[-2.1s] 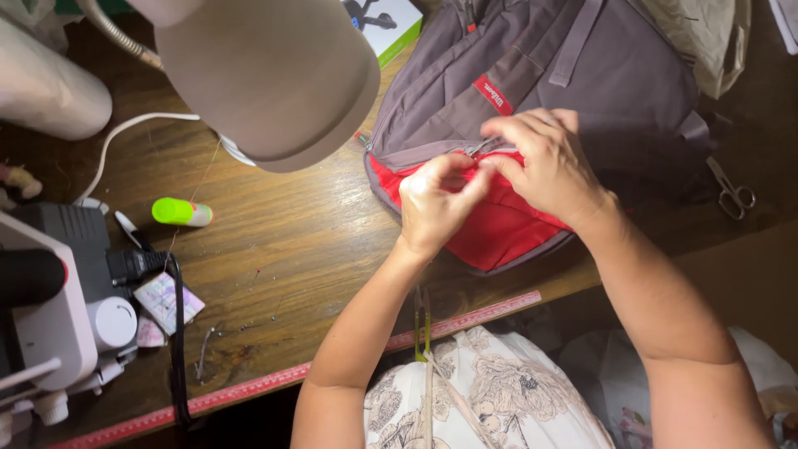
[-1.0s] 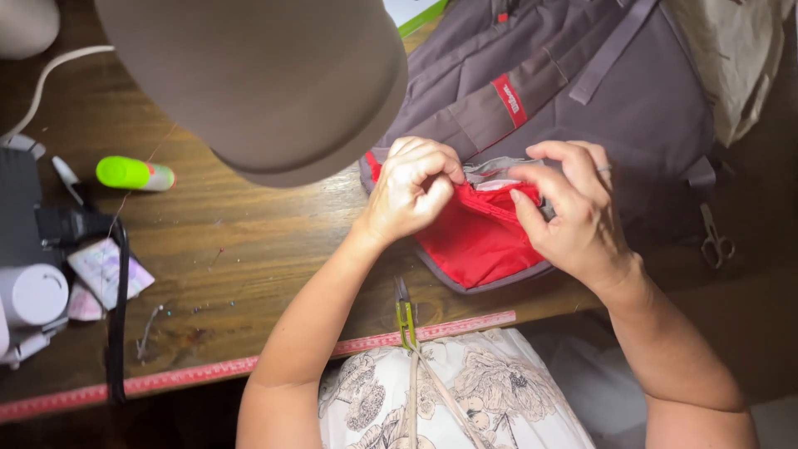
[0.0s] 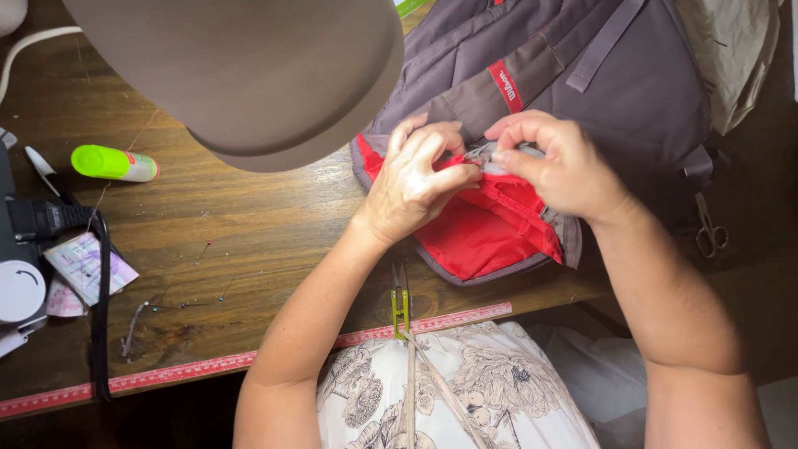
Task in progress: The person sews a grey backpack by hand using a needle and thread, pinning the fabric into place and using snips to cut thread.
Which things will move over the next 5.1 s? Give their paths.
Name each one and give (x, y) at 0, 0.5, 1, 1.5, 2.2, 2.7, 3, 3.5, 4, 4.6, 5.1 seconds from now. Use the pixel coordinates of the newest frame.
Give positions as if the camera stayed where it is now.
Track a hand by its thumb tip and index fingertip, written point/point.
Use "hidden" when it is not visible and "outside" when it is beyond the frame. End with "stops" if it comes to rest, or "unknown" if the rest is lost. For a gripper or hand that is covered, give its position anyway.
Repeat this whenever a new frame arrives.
grey backpack with red lining: (542, 112) (540, 108) (540, 108) (538, 110) (546, 121) (550, 125) (550, 125) (556, 126) (556, 126) (560, 128) (566, 132)
left hand: (478, 181)/(478, 171) (485, 170)/(476, 162) (495, 168)/(486, 170) (506, 163)/(494, 158) (524, 190)/(519, 166) (522, 182)/(544, 196) (519, 181)/(549, 204) (532, 193)/(550, 218) (524, 204)/(546, 206) (555, 203)/(554, 210) (560, 223)/(565, 212)
right hand: (496, 156)/(499, 154) (497, 154)/(496, 146) (497, 148)/(497, 138) (509, 158)/(513, 138) (568, 201)/(586, 207) (582, 201)/(576, 205) (576, 217)/(560, 217) (582, 227)/(551, 205) (582, 233)/(555, 242) (571, 232)/(592, 229) (554, 223)/(569, 216)

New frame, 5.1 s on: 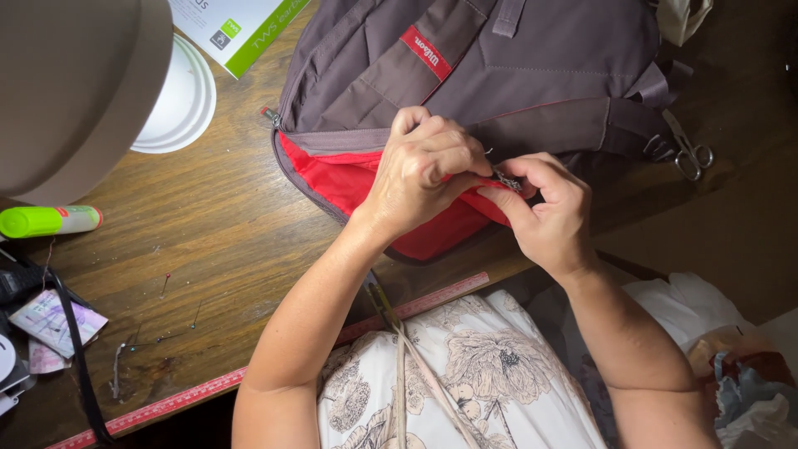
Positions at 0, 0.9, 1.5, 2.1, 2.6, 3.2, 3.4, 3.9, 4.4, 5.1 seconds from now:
grey backpack with red lining: (471, 85) (460, 89) (449, 87) (443, 88) (457, 142) (450, 144) (442, 142) (449, 126) (448, 115) (442, 114)
left hand: (489, 181)/(486, 169) (441, 161)/(437, 146) (402, 169)/(406, 156) (383, 199)/(375, 195) (396, 242)/(403, 236) (388, 248)/(377, 233) (381, 256)/(364, 247) (373, 256)/(375, 261) (370, 261)/(375, 263) (390, 255)/(397, 246)
right hand: (486, 182)/(499, 172) (481, 159)/(490, 154) (483, 158)/(487, 150) (452, 212)/(448, 208) (420, 288)/(411, 282) (416, 277)/(398, 270) (419, 277)/(394, 272) (418, 214)/(404, 192) (384, 215)/(384, 208) (361, 223)/(380, 206)

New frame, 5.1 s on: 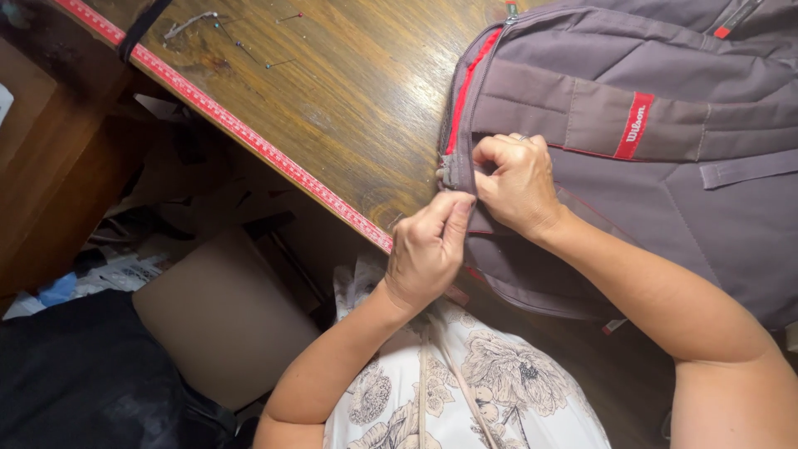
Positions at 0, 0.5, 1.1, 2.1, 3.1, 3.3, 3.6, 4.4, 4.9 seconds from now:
grey backpack with red lining: (623, 168) (602, 163) (587, 167) (594, 160) (595, 158) (594, 158) (601, 157) (601, 160) (630, 165)
left hand: (464, 201)/(473, 203) (466, 213)/(445, 189) (464, 211)/(461, 198) (455, 186)/(451, 172) (451, 164)/(454, 166) (455, 166)/(460, 163) (455, 156)/(467, 166) (465, 158)/(465, 164) (469, 160)/(467, 159)
right hand: (455, 165)/(479, 173) (460, 157)/(473, 166) (473, 159)/(459, 169) (483, 153)/(483, 160) (478, 155)/(478, 163) (480, 153)/(469, 163) (479, 176)/(459, 171) (484, 210)/(462, 202) (508, 170)/(505, 167)

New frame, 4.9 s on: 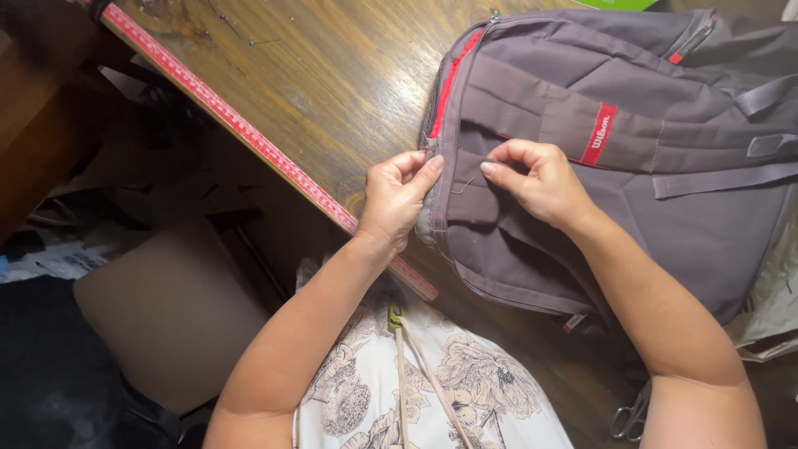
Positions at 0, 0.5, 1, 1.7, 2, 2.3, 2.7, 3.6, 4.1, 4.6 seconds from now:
right hand: (486, 169)/(484, 165) (489, 184)/(495, 165) (483, 166)/(482, 167) (488, 193)/(500, 171) (642, 401)/(641, 412) (612, 358)/(619, 357) (469, 143)/(483, 144) (465, 128)/(477, 131) (463, 133)/(475, 134) (457, 140)/(471, 140)

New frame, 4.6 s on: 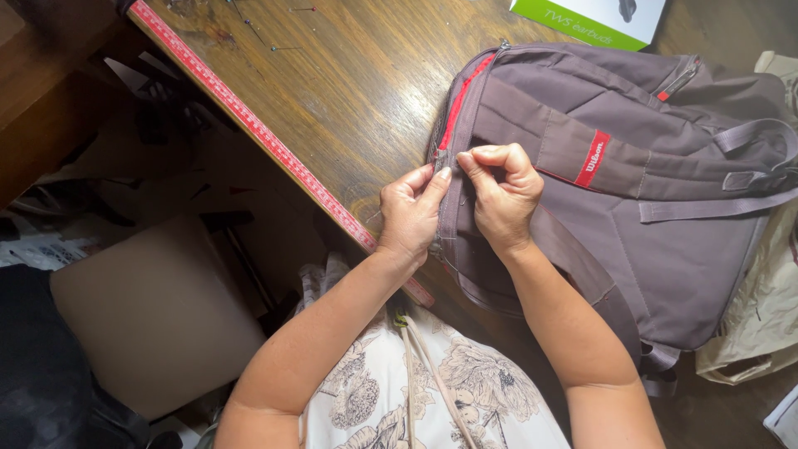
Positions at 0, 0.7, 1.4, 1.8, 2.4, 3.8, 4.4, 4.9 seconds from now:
left hand: (452, 168)/(445, 161) (455, 167)/(450, 159) (448, 170)/(443, 163) (448, 170)/(439, 161) (449, 173)/(443, 162) (449, 162)/(443, 153) (441, 161)/(446, 153) (433, 163)/(441, 155)
right hand: (464, 154)/(478, 155) (466, 159)/(477, 163) (462, 153)/(474, 158) (456, 158)/(462, 167) (455, 158)/(463, 164) (466, 171)/(471, 171) (460, 178)/(465, 170) (457, 175)/(463, 167)

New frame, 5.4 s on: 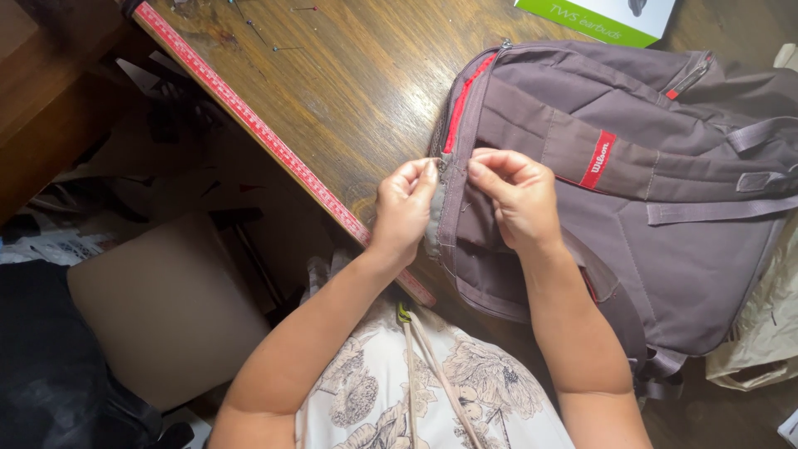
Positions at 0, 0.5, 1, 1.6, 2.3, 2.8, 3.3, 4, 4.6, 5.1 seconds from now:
grey backpack with red lining: (601, 193) (598, 216) (603, 232) (601, 226) (598, 230) (598, 228) (596, 228) (568, 201) (542, 187) (562, 186)
red-headed sewing pin: (305, 7) (305, 7) (305, 7) (305, 7) (305, 7) (305, 7) (305, 7) (305, 7) (314, 15) (425, 203)
left hand: (432, 167)/(442, 161) (439, 254)/(440, 222) (432, 221)/(451, 223) (446, 241)/(446, 227) (437, 224)/(441, 217) (445, 221)/(439, 211) (441, 223)/(437, 213) (423, 185)/(419, 177) (414, 194)/(413, 184) (419, 207)/(414, 194)
right hand: (465, 168)/(470, 162) (441, 283)/(447, 268) (439, 286)/(441, 269) (459, 241)/(455, 244) (448, 252)/(453, 239) (448, 251)/(456, 274) (456, 268)/(467, 267) (359, 56)/(366, 38) (317, 18)/(322, 11) (445, 205)/(432, 205)

